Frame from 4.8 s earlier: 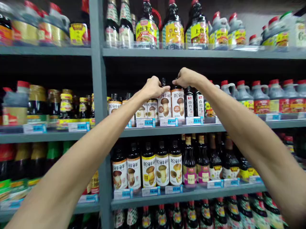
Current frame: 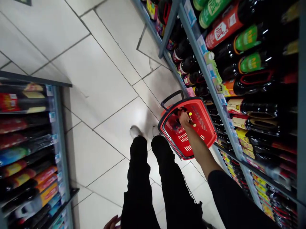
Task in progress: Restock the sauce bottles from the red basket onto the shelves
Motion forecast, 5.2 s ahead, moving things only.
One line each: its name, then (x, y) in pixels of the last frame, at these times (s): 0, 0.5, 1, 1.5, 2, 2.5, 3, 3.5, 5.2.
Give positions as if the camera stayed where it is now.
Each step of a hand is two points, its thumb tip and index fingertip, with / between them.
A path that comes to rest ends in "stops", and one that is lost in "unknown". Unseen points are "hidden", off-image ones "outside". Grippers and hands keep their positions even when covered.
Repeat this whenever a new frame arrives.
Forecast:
dark sauce bottle with gold cap and gold-red label: (182, 117) (202, 170) hidden hidden hidden hidden hidden hidden hidden
right hand: (179, 115)/(181, 113) (225, 207)/(220, 192) unknown

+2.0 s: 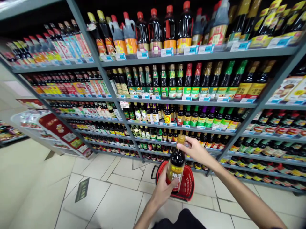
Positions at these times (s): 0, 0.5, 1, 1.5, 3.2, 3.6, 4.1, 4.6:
dark sauce bottle with gold cap and gold-red label: (176, 165) (172, 138) (170, 112) (173, 113) stops
left hand: (177, 176)/(173, 160) (171, 148)/(173, 139) (172, 112)/(173, 110) (173, 114)/(173, 112) unknown
right hand: (176, 144)/(178, 144) (170, 126)/(175, 129) (168, 108)/(172, 108) (171, 110)/(173, 110) (180, 110)/(181, 109) (176, 124)/(176, 123) (176, 123)/(176, 125) (179, 109)/(182, 108)

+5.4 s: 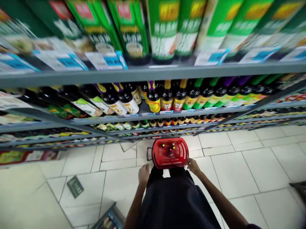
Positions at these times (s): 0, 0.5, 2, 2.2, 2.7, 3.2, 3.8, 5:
dark sauce bottle with yellow label and purple neck: hidden hidden (140, 211) (138, 202) (145, 177) (126, 116) (135, 104) (139, 105)
right hand: (187, 160)/(186, 162) (170, 155)/(172, 152) (127, 164)/(146, 141) (116, 175)/(138, 148) (140, 181)/(150, 176) (118, 116)/(133, 114) (131, 98)/(135, 97) (152, 116)/(153, 114)

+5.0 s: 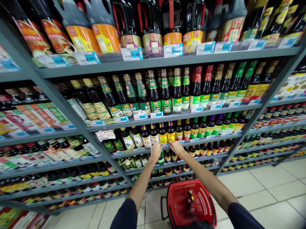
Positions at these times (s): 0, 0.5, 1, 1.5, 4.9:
left hand: (162, 145)/(163, 144) (162, 144)/(163, 146) (165, 127)/(160, 127) (166, 126)/(162, 130) unknown
right hand: (170, 144)/(170, 143) (173, 143)/(171, 143) (168, 125)/(172, 123) (169, 126)/(171, 125) unknown

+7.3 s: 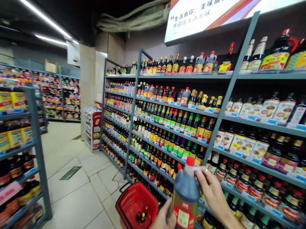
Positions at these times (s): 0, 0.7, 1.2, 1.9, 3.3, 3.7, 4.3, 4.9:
plastic sauce jug with red cap and red-gold label: (185, 197) (175, 104) (174, 91) (175, 92) (176, 97) (179, 97) (176, 97) (175, 97)
left hand: (175, 213)/(178, 194) (172, 102)/(172, 101) (174, 91)/(173, 89) (175, 92)/(175, 89) (176, 95)/(176, 94) (180, 91)/(180, 88) (177, 94)/(177, 94) (175, 99)/(174, 100)
right hand: (196, 173)/(194, 177) (176, 93)/(178, 98) (175, 83)/(178, 85) (176, 84)/(178, 85) (183, 88)/(184, 88) (182, 94)/(183, 93) (179, 103)/(179, 104) (180, 100)/(181, 101)

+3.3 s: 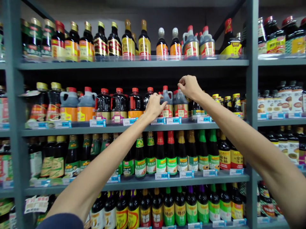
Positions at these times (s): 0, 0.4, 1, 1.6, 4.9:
left hand: (167, 102)/(164, 99) (168, 92)/(163, 88) (170, 99)/(168, 99) (169, 111)/(166, 113) unknown
right hand: (178, 85)/(178, 85) (179, 97)/(179, 95) (177, 117)/(177, 118) (180, 111)/(180, 112) unknown

